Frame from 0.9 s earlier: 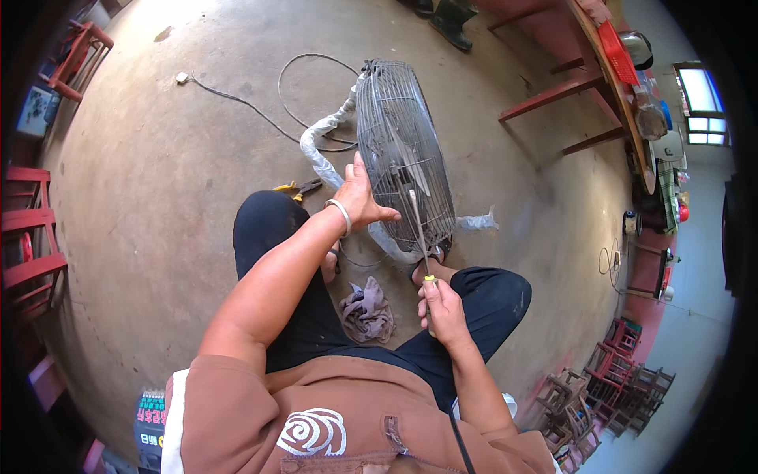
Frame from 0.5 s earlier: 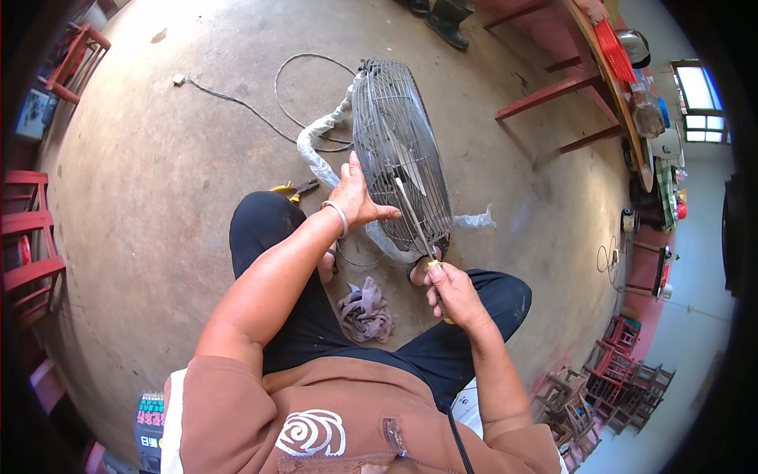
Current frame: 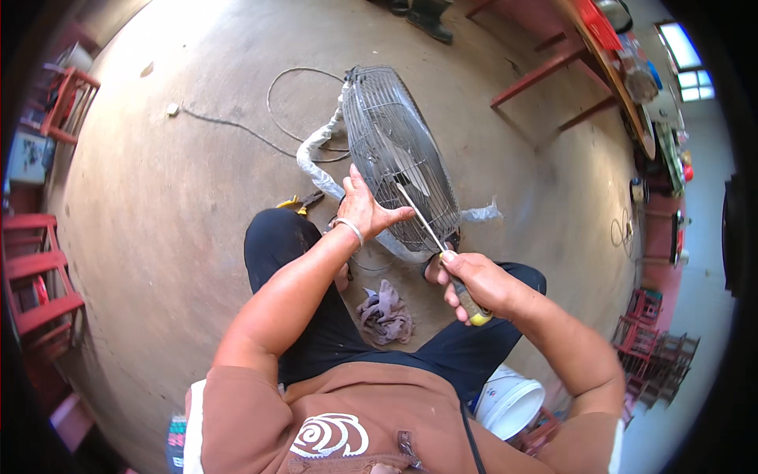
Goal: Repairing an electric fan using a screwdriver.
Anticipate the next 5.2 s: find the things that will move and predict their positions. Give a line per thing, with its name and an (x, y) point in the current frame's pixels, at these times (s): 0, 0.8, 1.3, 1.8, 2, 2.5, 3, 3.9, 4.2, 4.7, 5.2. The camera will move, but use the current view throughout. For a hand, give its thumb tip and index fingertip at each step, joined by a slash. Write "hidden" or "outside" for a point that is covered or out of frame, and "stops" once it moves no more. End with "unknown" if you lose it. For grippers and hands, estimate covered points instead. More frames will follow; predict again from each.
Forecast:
metal wire-cage electric fan: (399, 159) (405, 154) (406, 158) (403, 157) (403, 157) (403, 158) (405, 155) (409, 148) stops
long screwdriver with yellow and black handle: (444, 251) (436, 242) (426, 245) (426, 249) (422, 251) (423, 250) (430, 249) (441, 220) (446, 221) (437, 222) (434, 216)
left hand: (410, 216)/(353, 165) (404, 211)/(345, 165) (393, 211)/(340, 160) unknown
right hand: (443, 254)/(442, 283) (436, 249)/(449, 280) (432, 257)/(436, 271) (427, 260)/(429, 283) (424, 264)/(429, 282) (428, 264)/(428, 282) (436, 282)/(444, 278) (441, 246)/(453, 239) (444, 244)/(457, 236) (434, 248)/(446, 241) (432, 245)/(447, 241)

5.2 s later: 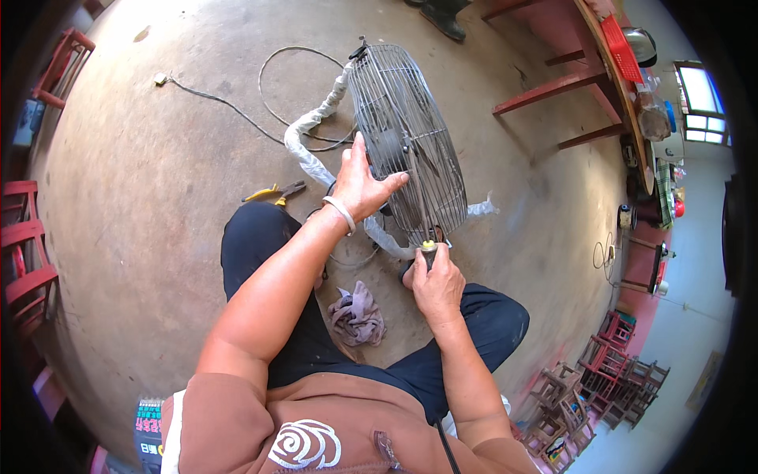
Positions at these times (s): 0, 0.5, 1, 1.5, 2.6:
long screwdriver with yellow and black handle: (424, 223) (433, 219) (435, 224) (442, 212) (461, 193)
right hand: (418, 253)/(435, 251) (430, 253)/(445, 249) (435, 261)/(451, 260) (442, 247)/(459, 243) (456, 212)/(471, 210)

